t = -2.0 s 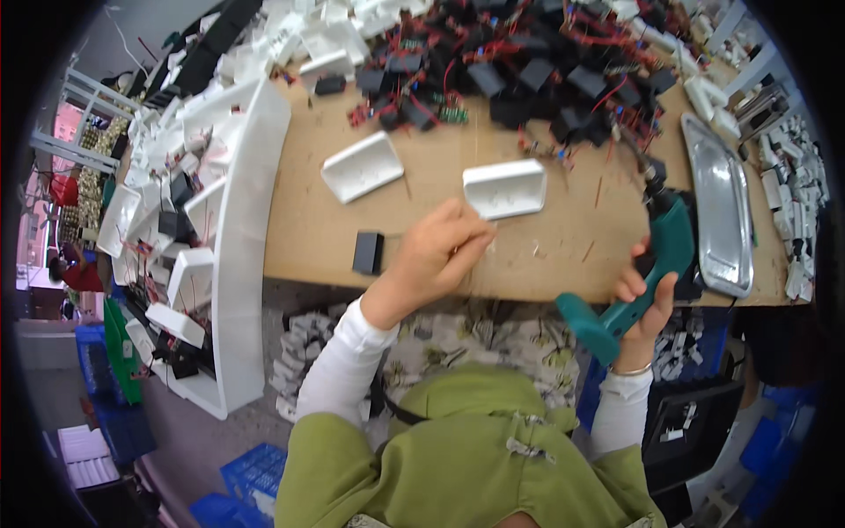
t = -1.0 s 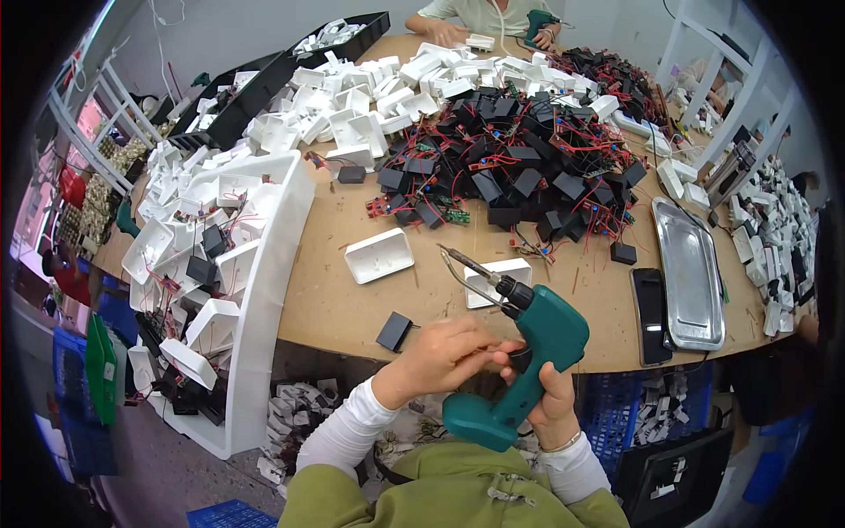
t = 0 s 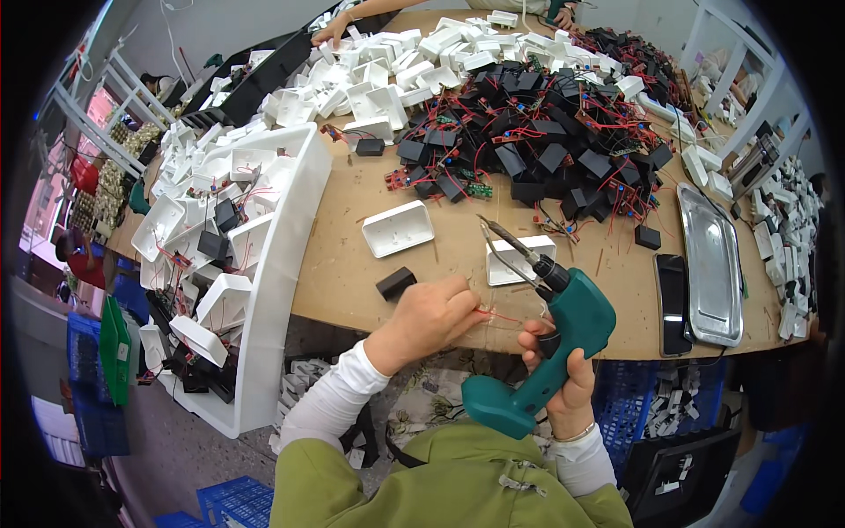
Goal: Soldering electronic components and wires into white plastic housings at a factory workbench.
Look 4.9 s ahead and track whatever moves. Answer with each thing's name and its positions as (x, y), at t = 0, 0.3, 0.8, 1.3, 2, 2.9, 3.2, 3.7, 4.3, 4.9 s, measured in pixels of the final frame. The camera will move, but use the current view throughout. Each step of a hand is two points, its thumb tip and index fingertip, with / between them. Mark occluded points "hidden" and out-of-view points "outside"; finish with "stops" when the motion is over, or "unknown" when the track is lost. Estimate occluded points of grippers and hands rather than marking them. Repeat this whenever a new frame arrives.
green soldering gun: (578, 319) (588, 324) (600, 313) (620, 318) (629, 327) (645, 313) (647, 311) (649, 308) (685, 358) (637, 386)
black box with wired circuit board: (396, 284) (399, 291) (399, 287) (391, 292) (378, 292) (387, 292) (394, 291) (400, 286) (390, 291) (391, 287)
left hand: (477, 318)/(474, 307) (474, 330)/(479, 315) (473, 318)/(478, 311) (470, 320)/(478, 308) (444, 311)/(444, 300) (471, 318)/(490, 313) (491, 298)/(498, 289) (504, 284)/(502, 280) (485, 285)/(486, 283) (492, 272)/(490, 268)
right hand: (580, 351)/(548, 311) (589, 353)/(560, 315) (604, 349)/(574, 308) (618, 348)/(594, 310) (627, 355)/(605, 316) (650, 344)/(628, 296) (648, 341)/(627, 294) (648, 338)/(625, 294) (670, 399)/(669, 328) (617, 419)/(624, 370)

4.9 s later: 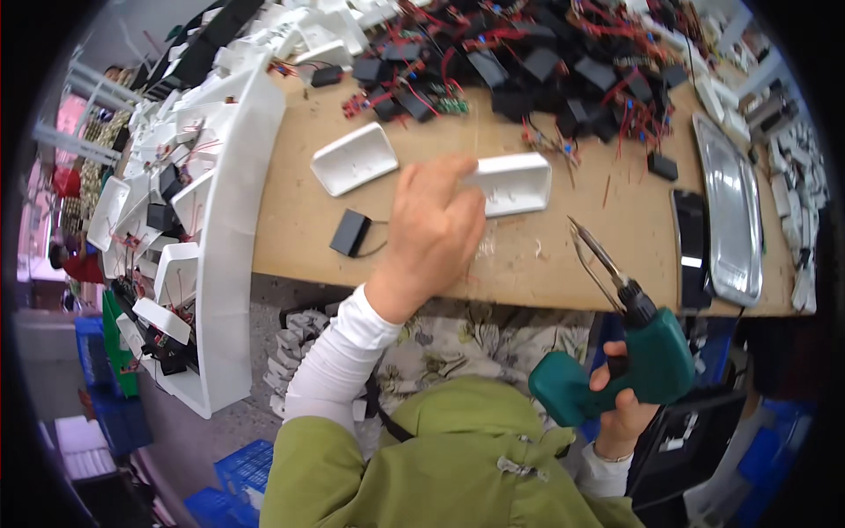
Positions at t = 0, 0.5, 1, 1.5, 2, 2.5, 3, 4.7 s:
green soldering gun: (654, 354) (618, 347) (615, 322) (610, 304) stops
black box with wired circuit board: (350, 232) (356, 235) (360, 238) (367, 235) (365, 236) (365, 235) (367, 234) hidden
left hand: (475, 206)/(472, 200) (482, 199)/(476, 195) (503, 180)/(496, 178) (509, 185)/(500, 186) stops
right hand: (629, 396)/(639, 331) (590, 386)/(609, 328) (586, 359)/(606, 306) (582, 340)/(601, 291) (576, 334)/(596, 289) (574, 336)/(590, 295) stops

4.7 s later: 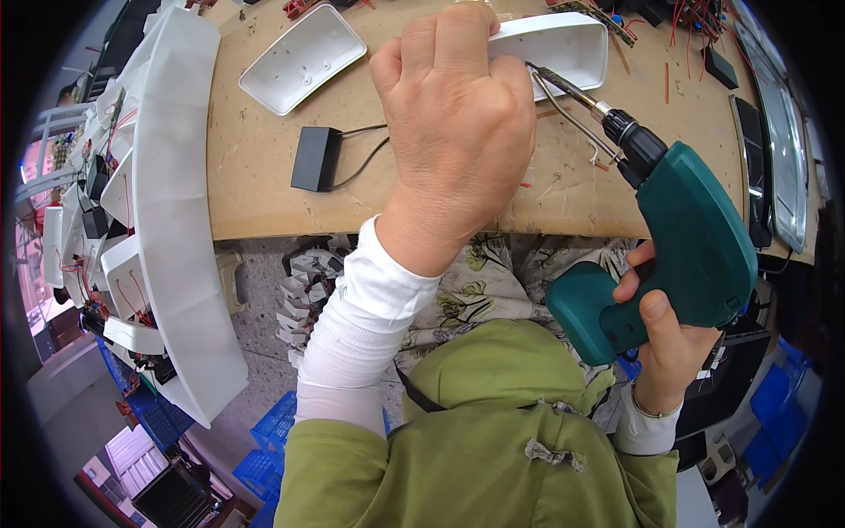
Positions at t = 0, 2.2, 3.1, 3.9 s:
green soldering gun: (691, 234) (726, 274) (738, 282) (746, 287)
right hand: (654, 291)/(664, 224) (691, 335)/(705, 237) (703, 345)/(710, 243) (717, 353)/(724, 250)

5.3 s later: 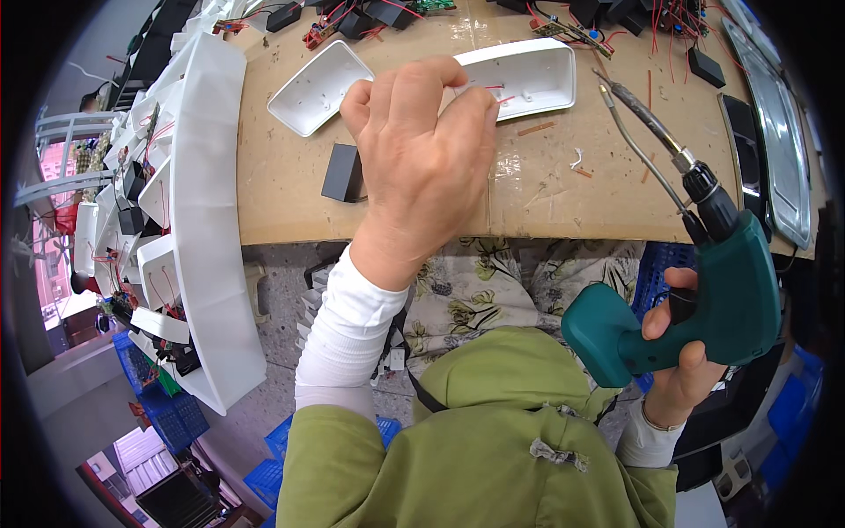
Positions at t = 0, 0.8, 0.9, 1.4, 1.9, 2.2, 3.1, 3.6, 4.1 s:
green soldering gun: (733, 285) (691, 232) (687, 229) (677, 214) (673, 208) (677, 212) (676, 209) stops
left hand: (481, 112)/(482, 104) (479, 73)/(479, 66) (480, 74)/(480, 66) (483, 79)/(484, 69) (487, 82)/(484, 75) (487, 87)/(480, 82) (488, 79)/(488, 75) (489, 81)/(488, 76) (508, 68)/(502, 68)
right hand: (698, 354)/(710, 253) (661, 292)/(671, 207) (659, 287)/(669, 205) (647, 269)/(657, 194) (641, 263)/(652, 192) (645, 268)/(656, 194) (643, 264)/(654, 191) (639, 259)/(652, 189) (642, 262)/(651, 196)

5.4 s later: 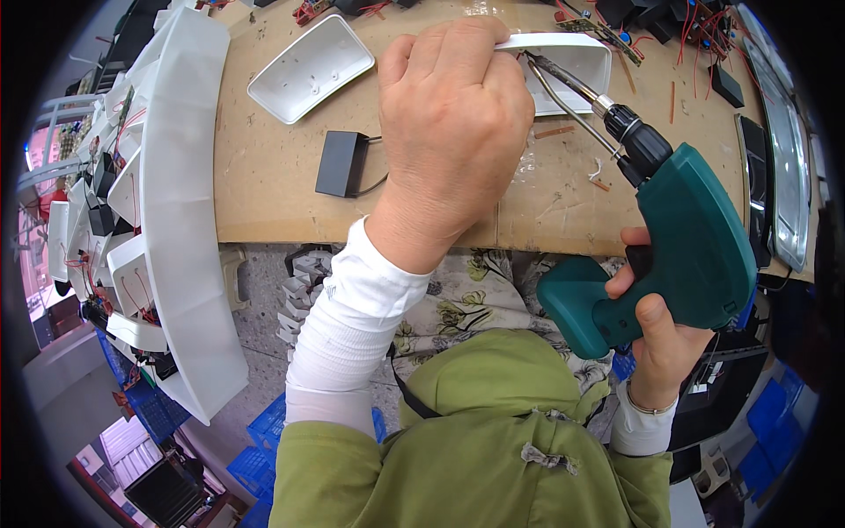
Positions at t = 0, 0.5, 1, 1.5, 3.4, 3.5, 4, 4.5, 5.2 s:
green soldering gun: (691, 235) (692, 254) (703, 271) (721, 255) (728, 257) (727, 257) (729, 274) (717, 292) (709, 299)
white plastic housing: (552, 74) (550, 75) (537, 76) (546, 68) (569, 96) (569, 96) (570, 99) (569, 110) (574, 119)
black box with wired circuit board: (342, 164) (344, 163) (342, 163) (468, 120) (491, 142) (491, 142) (492, 148) (494, 169) (361, 138)
left hand: (514, 71)/(510, 68) (513, 76)/(510, 70) (500, 67)/(477, 36) (529, 44)/(519, 39) (544, 72)/(528, 68) (541, 74)/(526, 69) (545, 83)/(536, 79) (535, 90)/(519, 73) (529, 116)/(521, 103)
right hand: (650, 297)/(668, 210) (654, 312)/(673, 226) (668, 329)/(685, 239) (689, 318)/(701, 226) (686, 326)/(705, 248) (673, 328)/(704, 251) (675, 340)/(708, 255) (681, 354)/(699, 264) (668, 359)/(686, 276)

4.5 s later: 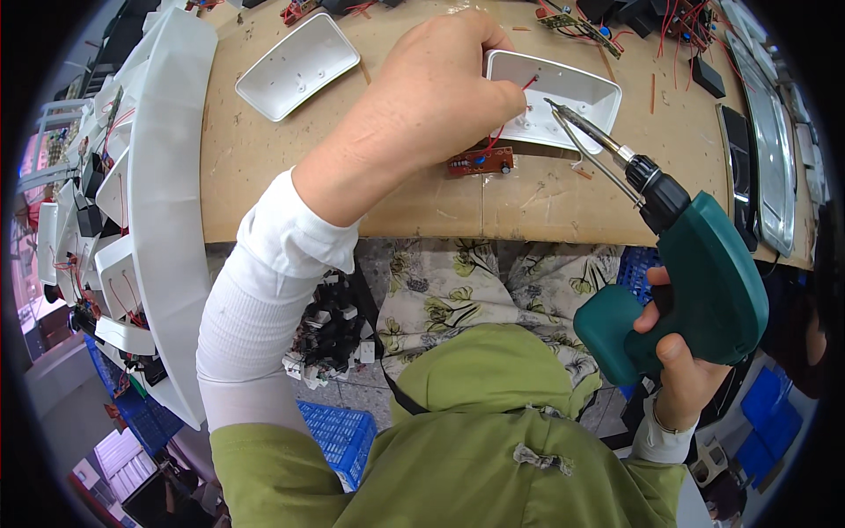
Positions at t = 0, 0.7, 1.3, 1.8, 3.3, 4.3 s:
green soldering gun: (706, 276) (698, 284) (695, 281) (702, 287) (706, 288) (745, 310)
black box with wired circuit board: (478, 161) (345, 134) (346, 134) (345, 135) (346, 130) (385, 136)
left hand: (518, 82)/(502, 67) (512, 108)/(503, 97) (508, 106)/(504, 92) (509, 108)/(502, 92) (510, 101)/(502, 85) (523, 109)/(518, 89)
right hand: (674, 338)/(687, 250) (661, 344)/(674, 263) (655, 341)/(670, 266) (665, 349)/(680, 264) (668, 349)/(685, 261) (716, 347)/(723, 247)

